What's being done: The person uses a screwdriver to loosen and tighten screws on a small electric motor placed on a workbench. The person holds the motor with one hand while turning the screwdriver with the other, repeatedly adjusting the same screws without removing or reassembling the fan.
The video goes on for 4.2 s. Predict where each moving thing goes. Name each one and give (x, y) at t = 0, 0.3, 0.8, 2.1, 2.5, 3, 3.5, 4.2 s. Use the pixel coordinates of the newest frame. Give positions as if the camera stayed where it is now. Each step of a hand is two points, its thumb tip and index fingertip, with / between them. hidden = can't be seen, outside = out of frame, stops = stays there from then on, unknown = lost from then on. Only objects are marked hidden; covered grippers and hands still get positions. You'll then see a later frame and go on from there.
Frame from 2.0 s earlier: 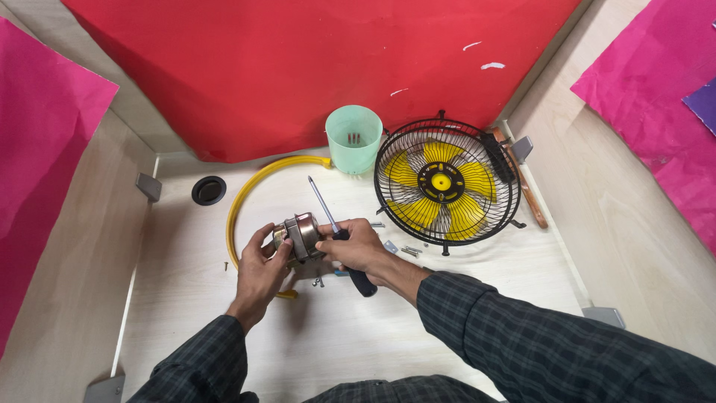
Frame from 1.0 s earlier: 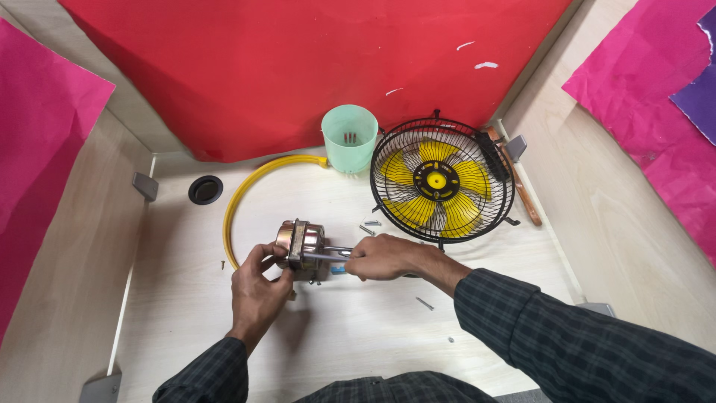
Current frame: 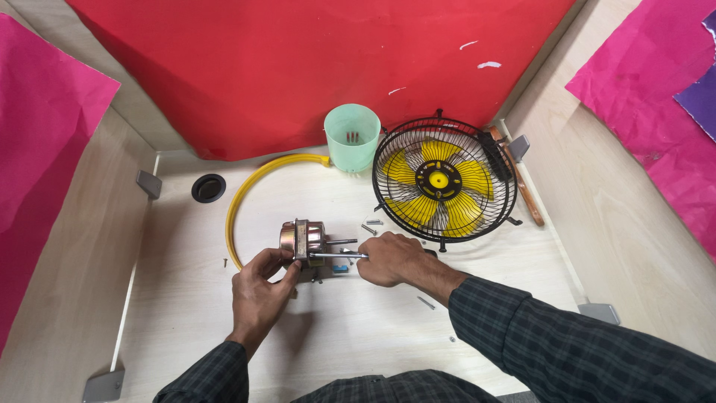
right hand: (369, 265)/(371, 270) (371, 266)/(367, 264) (383, 273)/(374, 265) (385, 259)/(376, 248) (387, 261)/(370, 244) (381, 266)/(372, 256) (383, 260)/(376, 253) (380, 261)/(381, 250)

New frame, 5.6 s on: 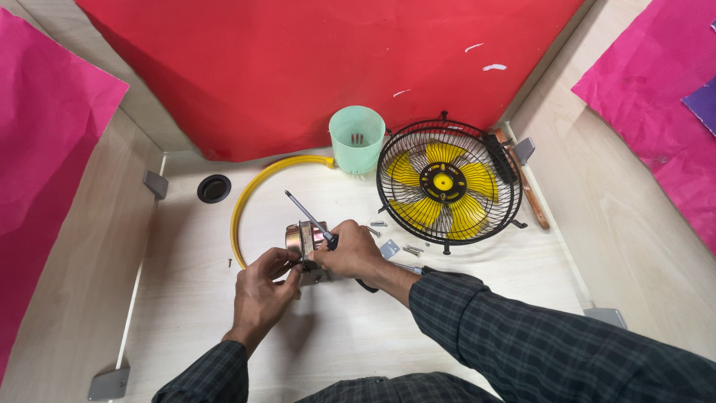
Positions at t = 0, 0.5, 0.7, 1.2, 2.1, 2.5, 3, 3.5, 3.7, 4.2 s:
black-handled Phillips screwdriver: (331, 238) (331, 239) (331, 239) (330, 240) (378, 254) (376, 256) (373, 256) (375, 255) (375, 254) (375, 261)
right hand: (314, 255)/(326, 260) (318, 252)/(325, 258) (317, 255)/(325, 259) (314, 256)/(324, 259) (382, 268)/(376, 257) (383, 269)/(376, 258) (380, 270)/(369, 257) (391, 262)/(374, 239) (387, 265)/(380, 251) (393, 272)/(379, 251)

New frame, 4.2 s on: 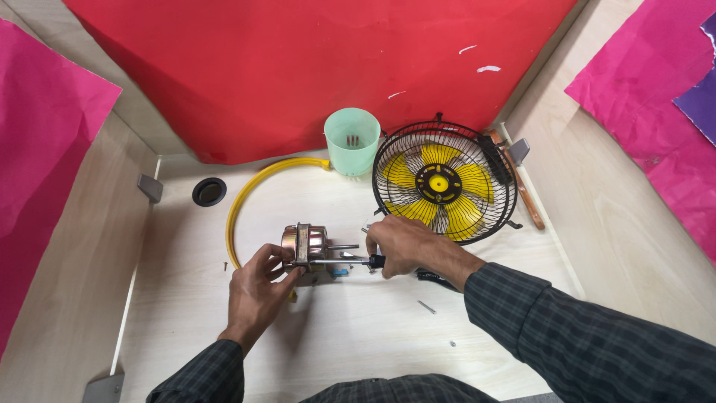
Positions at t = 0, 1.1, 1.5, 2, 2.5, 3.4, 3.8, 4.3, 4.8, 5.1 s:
black-handled Phillips screwdriver: (374, 262) (373, 257) (373, 260) (374, 255) (372, 257) (330, 248) (325, 247) stops
right hand: (392, 273)/(377, 252) (387, 269)/(375, 265) (390, 268)/(377, 254) (388, 266)/(372, 259) (381, 270)/(377, 261) (312, 262)/(325, 265) (312, 262)/(327, 263) (311, 262)/(328, 250) stops

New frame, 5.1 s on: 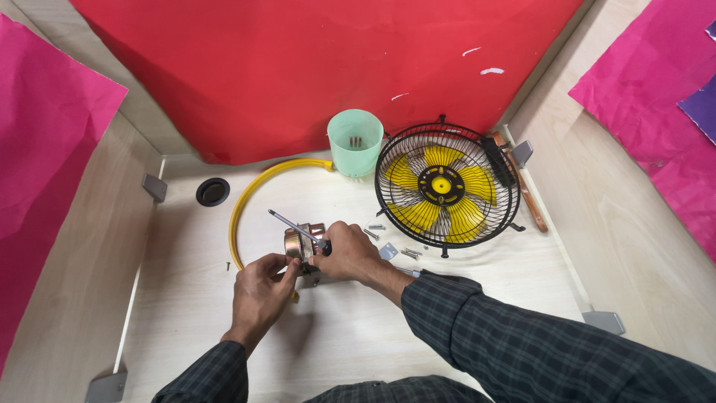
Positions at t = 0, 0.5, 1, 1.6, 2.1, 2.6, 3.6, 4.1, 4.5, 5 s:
black-handled Phillips screwdriver: (324, 246) (323, 246) (330, 245) (376, 259) stops
left hand: (297, 264)/(294, 263) (296, 263)/(293, 265) (297, 266)/(293, 266) (314, 270)/(293, 261) (310, 270)/(294, 261) (311, 271)/(295, 262) (310, 270)/(283, 244) stops
right hand: (312, 262)/(329, 252) (312, 262)/(329, 248) (315, 261)/(329, 253) (397, 272)/(369, 259) (396, 272)/(364, 257) (393, 273)/(361, 253) (387, 272)/(375, 252) (387, 267)/(380, 258) (398, 263)/(373, 244) (382, 277)/(372, 256)

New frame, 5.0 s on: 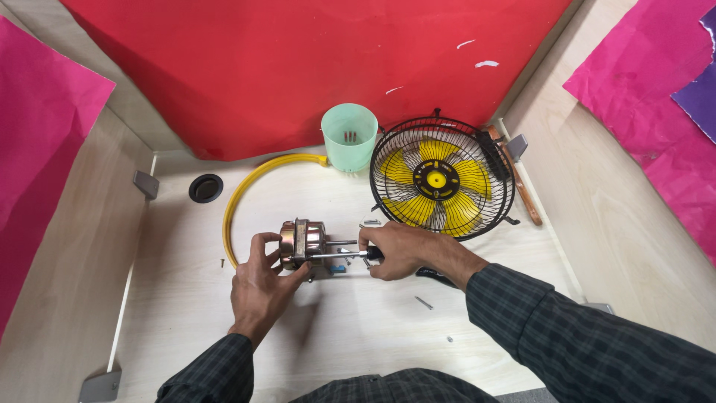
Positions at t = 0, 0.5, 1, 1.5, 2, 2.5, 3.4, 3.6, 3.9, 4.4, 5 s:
black-handled Phillips screwdriver: (371, 254) (372, 252) (343, 241) (328, 242) stops
left hand: (307, 267)/(280, 239) (307, 267)/(280, 241) (309, 269)/(289, 250) (300, 263)/(291, 258) (299, 263)/(294, 261) (298, 264)/(293, 261) (298, 260)/(293, 260) (297, 258)/(292, 258) (299, 263)/(293, 258) (294, 257)/(292, 260) (293, 254)/(291, 260)
right hand: (379, 272)/(368, 251) (391, 264)/(377, 252) (327, 251)/(335, 259) (312, 254)/(328, 250) stops

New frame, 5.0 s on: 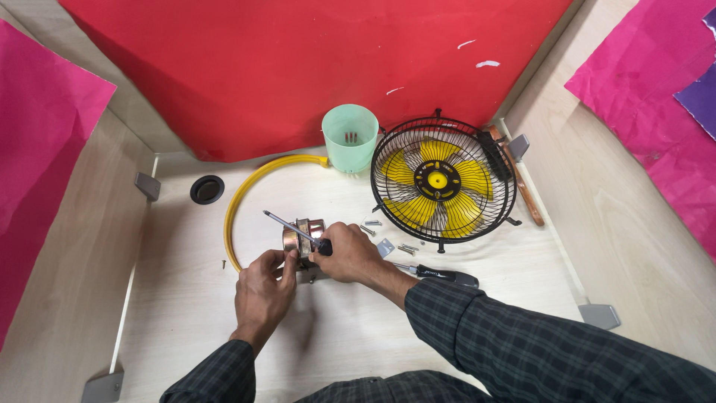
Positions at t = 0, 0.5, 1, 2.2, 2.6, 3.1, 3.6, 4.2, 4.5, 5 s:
black-handled Phillips screwdriver: (322, 245) (330, 246) (373, 257) (376, 250) (375, 250) (367, 243) (376, 246) stops
left hand: (293, 257)/(291, 263) (296, 263)/(291, 263) (312, 270)/(294, 261) stops
right hand: (313, 257)/(326, 257) (318, 261)/(332, 261) (372, 270)/(374, 268) (387, 262)/(377, 254) (385, 264)/(375, 255) (374, 257)/(364, 245) (386, 258)/(375, 245) stops

